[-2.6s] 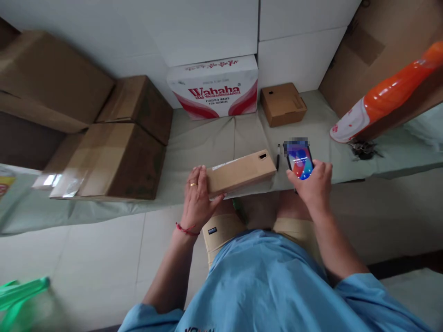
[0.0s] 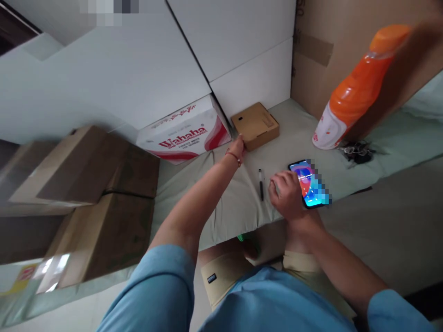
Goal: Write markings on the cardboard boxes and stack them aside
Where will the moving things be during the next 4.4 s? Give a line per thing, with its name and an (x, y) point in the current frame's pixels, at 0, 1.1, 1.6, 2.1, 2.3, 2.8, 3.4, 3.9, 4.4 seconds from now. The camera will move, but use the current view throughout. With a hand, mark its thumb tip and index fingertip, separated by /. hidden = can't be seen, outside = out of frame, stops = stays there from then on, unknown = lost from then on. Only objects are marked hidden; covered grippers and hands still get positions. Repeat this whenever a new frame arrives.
small flat brown cardboard box: (255, 126) (202, 198) (203, 184) (205, 173) (215, 169) (209, 173) (194, 162) (188, 163) (196, 175)
left hand: (244, 131)/(246, 136) (194, 200)/(201, 198) (187, 190)/(199, 180) (187, 187)/(196, 184) (198, 190)/(201, 188) (199, 194)/(194, 196) (183, 192)/(185, 177) (183, 192)/(181, 178) (175, 194)/(184, 180)
right hand: (273, 177)/(270, 174) (238, 193)/(240, 155) (234, 171)/(232, 160) (244, 155)/(236, 154) (251, 153)/(249, 159) (244, 163)/(245, 159) (247, 154)/(241, 154) (235, 174)/(232, 156) unknown

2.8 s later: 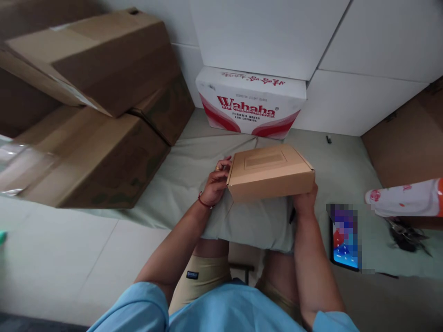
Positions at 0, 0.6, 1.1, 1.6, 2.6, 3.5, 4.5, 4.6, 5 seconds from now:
small flat brown cardboard box: (270, 172) (267, 151) (259, 148) (264, 167) (275, 170) (269, 205) (243, 223) (246, 225) (262, 232)
left hand: (233, 182)/(227, 180) (221, 171)/(228, 154) (215, 167)/(219, 151) (209, 166)/(221, 155) (238, 191)/(229, 161) (240, 226)/(225, 191) (218, 234)/(211, 211) (219, 238)/(216, 213) (221, 262)/(213, 232)
right hand: (293, 178)/(293, 173) (308, 173)/(294, 167) (279, 184)/(286, 163) unknown

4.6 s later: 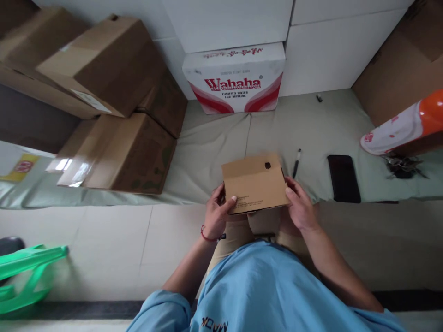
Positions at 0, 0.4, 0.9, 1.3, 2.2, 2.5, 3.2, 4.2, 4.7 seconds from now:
small flat brown cardboard box: (255, 184) (269, 184) (257, 182) stops
black and white marker pen: (297, 163) (297, 163) (297, 163) (292, 163) (286, 159) (294, 173) (307, 159) (283, 157) (281, 159)
left hand: (235, 196)/(229, 181) (240, 211)/(229, 190) (234, 190)/(237, 184) (268, 185)/(270, 172) stops
right hand: (289, 189)/(284, 178) (288, 202)/(287, 185) (300, 169)/(296, 167) (296, 167)/(291, 168) (290, 148)/(295, 160) (294, 156)/(290, 161) (304, 159)/(301, 160) (275, 160)/(273, 165) (273, 161)/(271, 164)

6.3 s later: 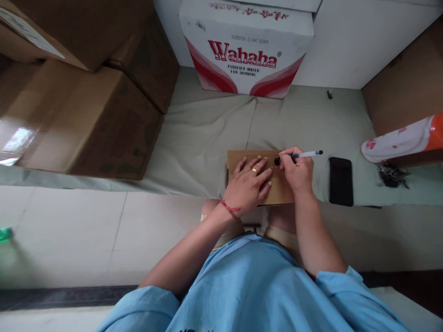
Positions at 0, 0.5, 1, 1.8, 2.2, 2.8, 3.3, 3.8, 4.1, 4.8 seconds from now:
black and white marker pen: (301, 155) (304, 156) (306, 157) (307, 157) (303, 158) (301, 159) (301, 159) (316, 164) (313, 167) (313, 167)
right hand: (283, 155)/(280, 158) (288, 154)/(285, 159) (289, 155)/(285, 158) (291, 156)/(288, 162) (287, 158)/(284, 165) (284, 160)/(280, 166) (284, 160)/(279, 166) (315, 162)/(309, 154) (324, 175)/(349, 168) (333, 182)/(348, 181)

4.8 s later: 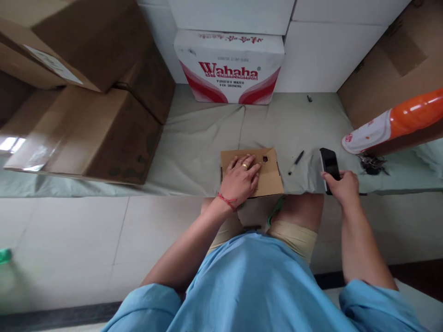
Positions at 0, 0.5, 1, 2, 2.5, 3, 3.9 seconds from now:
black smartphone: (330, 169) (279, 170) (273, 172) (329, 176) stops
small flat brown cardboard box: (251, 172) (247, 173) (245, 175) (252, 172) (253, 173) (242, 174) hidden
left hand: (257, 174)/(261, 167) (256, 173)/(260, 168) (253, 173)/(258, 163) (256, 174)/(257, 170) (225, 164)/(224, 160) (215, 182)/(218, 179) unknown
right hand: (319, 174)/(333, 173) (269, 186)/(289, 168) (258, 185)/(281, 169) (315, 181)/(338, 178) (292, 173)/(286, 171) (269, 188)/(271, 166) (277, 170)/(272, 164)

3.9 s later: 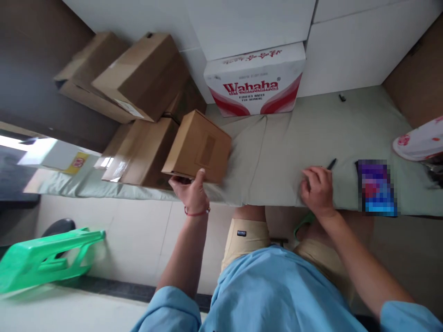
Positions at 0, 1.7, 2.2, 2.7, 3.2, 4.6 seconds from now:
long taped cardboard box: (141, 77) (141, 77) (141, 75) (107, 72) (278, 184) (277, 177)
right hand: (303, 180)/(297, 173) (304, 181)/(298, 182) (304, 180)/(299, 182) (305, 181)/(298, 182) (318, 197)/(318, 188) unknown

